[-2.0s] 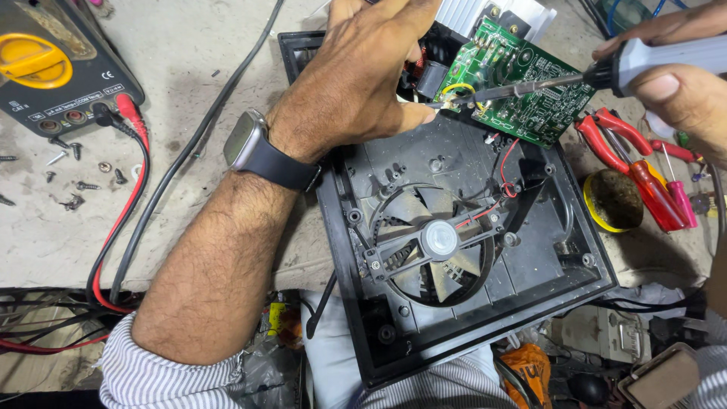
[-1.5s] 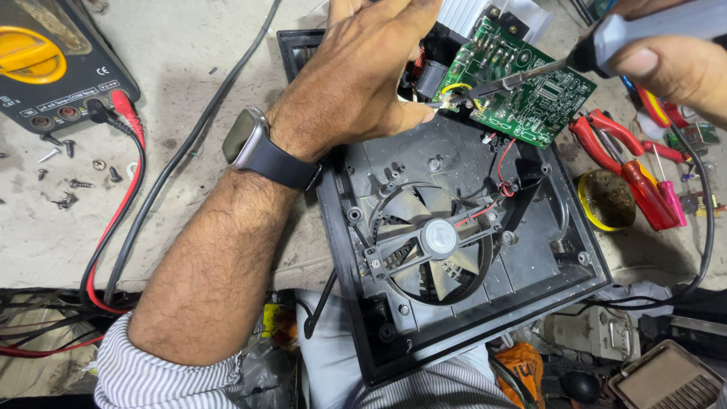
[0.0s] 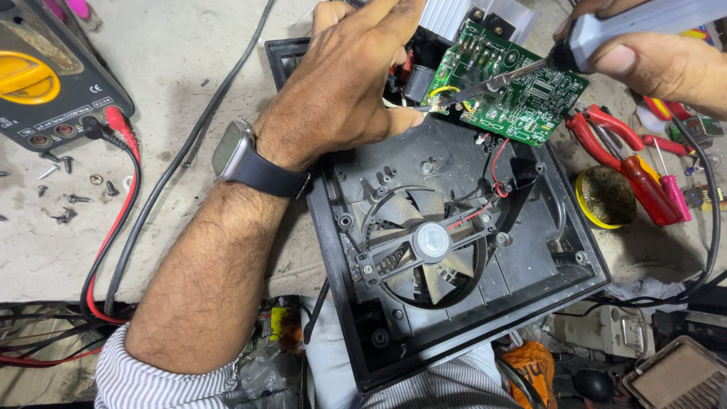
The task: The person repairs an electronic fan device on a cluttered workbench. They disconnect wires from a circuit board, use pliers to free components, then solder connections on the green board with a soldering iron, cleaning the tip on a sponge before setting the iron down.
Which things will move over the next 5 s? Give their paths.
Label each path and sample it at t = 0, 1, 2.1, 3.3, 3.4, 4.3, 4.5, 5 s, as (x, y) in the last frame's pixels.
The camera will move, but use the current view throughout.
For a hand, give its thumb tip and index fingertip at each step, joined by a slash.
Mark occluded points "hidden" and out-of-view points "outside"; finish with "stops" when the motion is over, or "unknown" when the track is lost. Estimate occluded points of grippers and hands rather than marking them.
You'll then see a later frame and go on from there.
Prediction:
soldering iron with grey handle: (566, 55) (616, 40) (565, 57) (562, 59) (566, 54) (575, 57) (581, 63) (592, 97)
right hand: (607, 74)/(566, 37) (616, 63)/(583, 39) (595, 72)/(580, 42) (599, 80)/(573, 50) (604, 76)/(576, 43) (616, 83)/(584, 39) (617, 86)/(586, 37) (625, 113)/(637, 89)

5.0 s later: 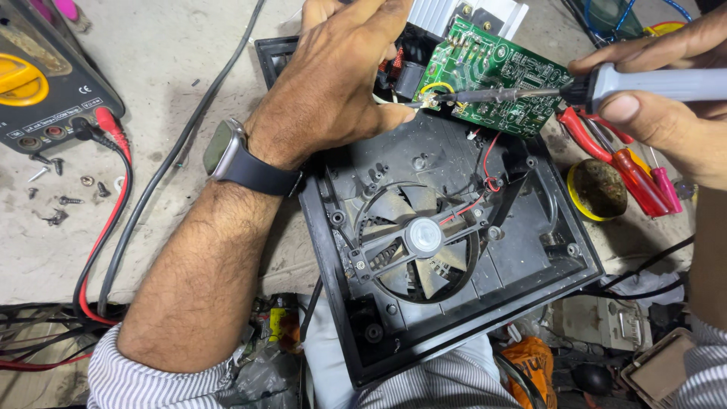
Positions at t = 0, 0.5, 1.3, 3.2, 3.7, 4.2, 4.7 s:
soldering iron with grey handle: (579, 91) (570, 126) (564, 156) hidden outside outside outside
green circuit board with heatsink: (495, 77) (498, 78) (498, 78) (487, 84) (414, 68) (472, 64) (472, 64)
round yellow flux tin: (596, 190) (596, 190) (596, 190) (596, 190) (596, 190) (596, 190) (612, 191)
left hand: (411, 117)/outside (412, 119)/outside (409, 119)/outside (387, 124)/outside (357, 117)/(330, 62) (563, 185)/(611, 114) (564, 214)/(606, 155)
right hand: (612, 106)/(624, 82) (594, 143)/(616, 119) (581, 167)/(596, 160) unknown

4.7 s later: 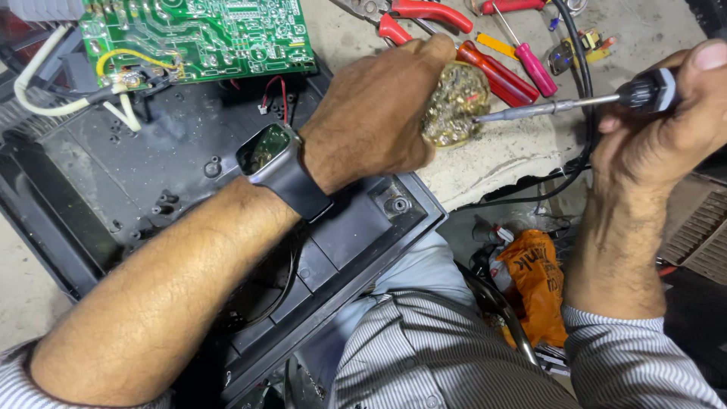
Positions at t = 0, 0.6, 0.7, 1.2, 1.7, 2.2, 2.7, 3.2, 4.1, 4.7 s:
soldering iron with grey handle: (642, 93) (592, 103) (593, 106) (583, 89) (572, 71) (567, 64) (566, 67) (563, 72) (565, 69) (577, 76)
left hand: (423, 146)/(436, 63) (429, 142)/(441, 48) (430, 142)/(440, 51) (427, 142)/(434, 59) (426, 144)/(429, 63) (421, 140)/(438, 62) (420, 144)/(458, 34) (418, 138)/(435, 55) (420, 137)/(436, 51) (423, 136)/(455, 41)
right hand: (713, 67)/(655, 106) (654, 76)/(632, 113) (656, 79)/(633, 116) (634, 64)/(602, 104) (620, 52)/(577, 83) (614, 41)/(570, 70) (617, 59)/(580, 75) (609, 63)/(582, 76) (613, 62)/(581, 69) (627, 70)/(594, 74)

